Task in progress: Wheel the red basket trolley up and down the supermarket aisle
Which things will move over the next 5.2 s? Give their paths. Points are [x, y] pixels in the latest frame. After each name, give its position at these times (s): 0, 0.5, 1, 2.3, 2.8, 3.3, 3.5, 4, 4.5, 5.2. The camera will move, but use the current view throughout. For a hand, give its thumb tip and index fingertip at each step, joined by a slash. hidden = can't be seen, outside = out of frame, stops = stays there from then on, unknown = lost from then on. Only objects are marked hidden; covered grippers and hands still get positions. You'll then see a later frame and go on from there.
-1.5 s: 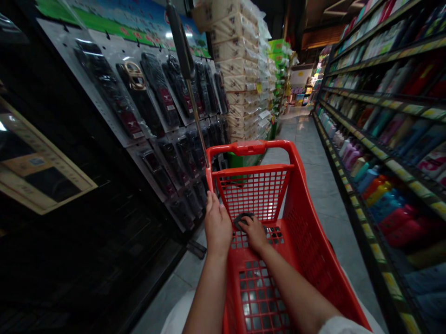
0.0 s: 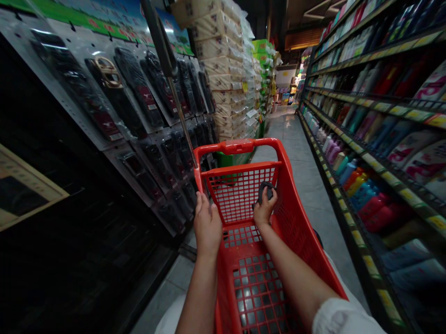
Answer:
dark grey and yellow cleaning cloth: [265, 191] [236, 206] [236, 201] [266, 207] [245, 223] [235, 204] [235, 202] [235, 196] [223, 203] [226, 220]
right hand: [261, 205]/[265, 186] [235, 215]/[224, 210] [238, 218]/[231, 200] [262, 220]/[264, 204] [239, 218]/[242, 211] [237, 196]/[240, 194] unknown

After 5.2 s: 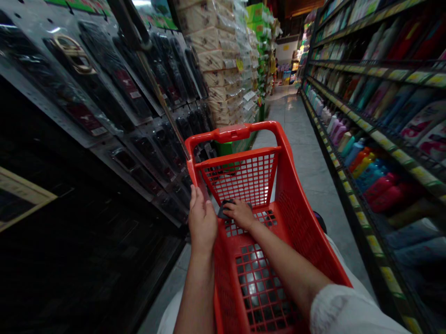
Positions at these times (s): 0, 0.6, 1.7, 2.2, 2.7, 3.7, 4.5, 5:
dark grey and yellow cleaning cloth: [226, 210] [226, 190] [202, 190] [215, 206] [226, 220] hidden [212, 214] [210, 211]
left hand: [207, 201]/[199, 184] [199, 198]/[196, 186] [196, 198]/[197, 185] [194, 198]/[195, 187] [197, 199]/[195, 186] [196, 198]/[196, 185] stops
right hand: [227, 215]/[222, 214] [229, 199]/[220, 185] [208, 206]/[196, 186] unknown

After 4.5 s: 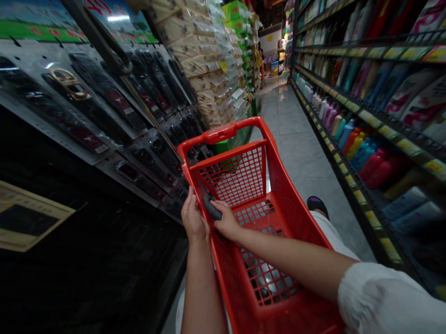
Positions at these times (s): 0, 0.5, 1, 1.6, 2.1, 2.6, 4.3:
dark grey and yellow cleaning cloth: [213, 210] [210, 207] [207, 204] [195, 186] [222, 251] [210, 204] hidden
left hand: [195, 195]/[192, 184] [193, 196]/[192, 186] [176, 202]/[190, 185] [171, 206]/[188, 186] [162, 210]/[186, 187] [164, 209]/[190, 186] [198, 192]/[196, 183]
right hand: [214, 225]/[208, 204] [209, 216]/[200, 198] [210, 215]/[197, 199] [202, 194]/[187, 184] [229, 255]/[201, 245] [210, 208]/[200, 191] unknown

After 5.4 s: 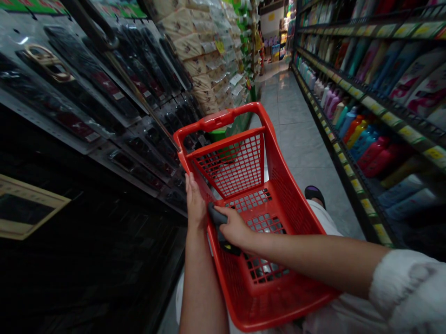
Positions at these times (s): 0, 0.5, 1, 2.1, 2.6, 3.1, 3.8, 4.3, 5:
dark grey and yellow cleaning cloth: [222, 227] [236, 255] [241, 202] [248, 203] [264, 195] [240, 205] [245, 230] [244, 214] [252, 201]
left hand: [190, 179]/[192, 170] [190, 179]/[192, 170] [207, 181]/[194, 170] [206, 181]/[196, 171] [209, 192]/[196, 171] [209, 194]/[196, 171] [210, 192]/[197, 172] [208, 197]/[197, 172] [209, 192]/[205, 171]
right hand: [219, 230]/[209, 210] [226, 246]/[221, 232] [245, 208]/[239, 204] [235, 203]/[234, 203] [253, 197]/[249, 194] [227, 209]/[225, 209] [244, 243]/[235, 238] [236, 225]/[230, 223] [246, 205]/[242, 201]

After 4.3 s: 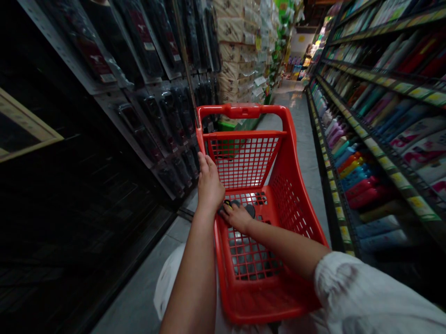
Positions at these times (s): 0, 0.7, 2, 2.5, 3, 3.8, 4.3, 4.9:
dark grey and yellow cleaning cloth: [238, 211] [248, 200] hidden [248, 208] [236, 217] [246, 250] [241, 233] [259, 234]
left hand: [215, 182]/[210, 154] [219, 177]/[221, 155] [225, 180]/[226, 168] [226, 180]/[225, 170] stops
right hand: [228, 219]/[221, 216] [241, 202]/[237, 198] unknown

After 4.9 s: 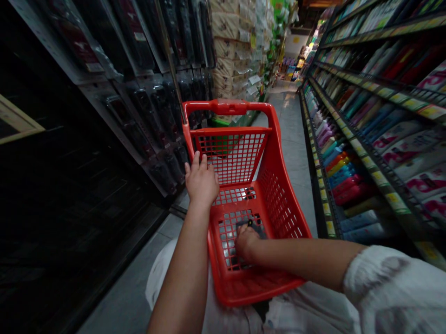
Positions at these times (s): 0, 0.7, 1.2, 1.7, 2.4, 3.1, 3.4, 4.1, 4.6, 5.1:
dark grey and yellow cleaning cloth: [250, 230] [256, 215] hidden hidden [266, 262] [273, 254] [247, 249] [252, 227] [256, 223] [258, 247]
right hand: [243, 247]/[239, 230] [247, 220]/[247, 210] unknown

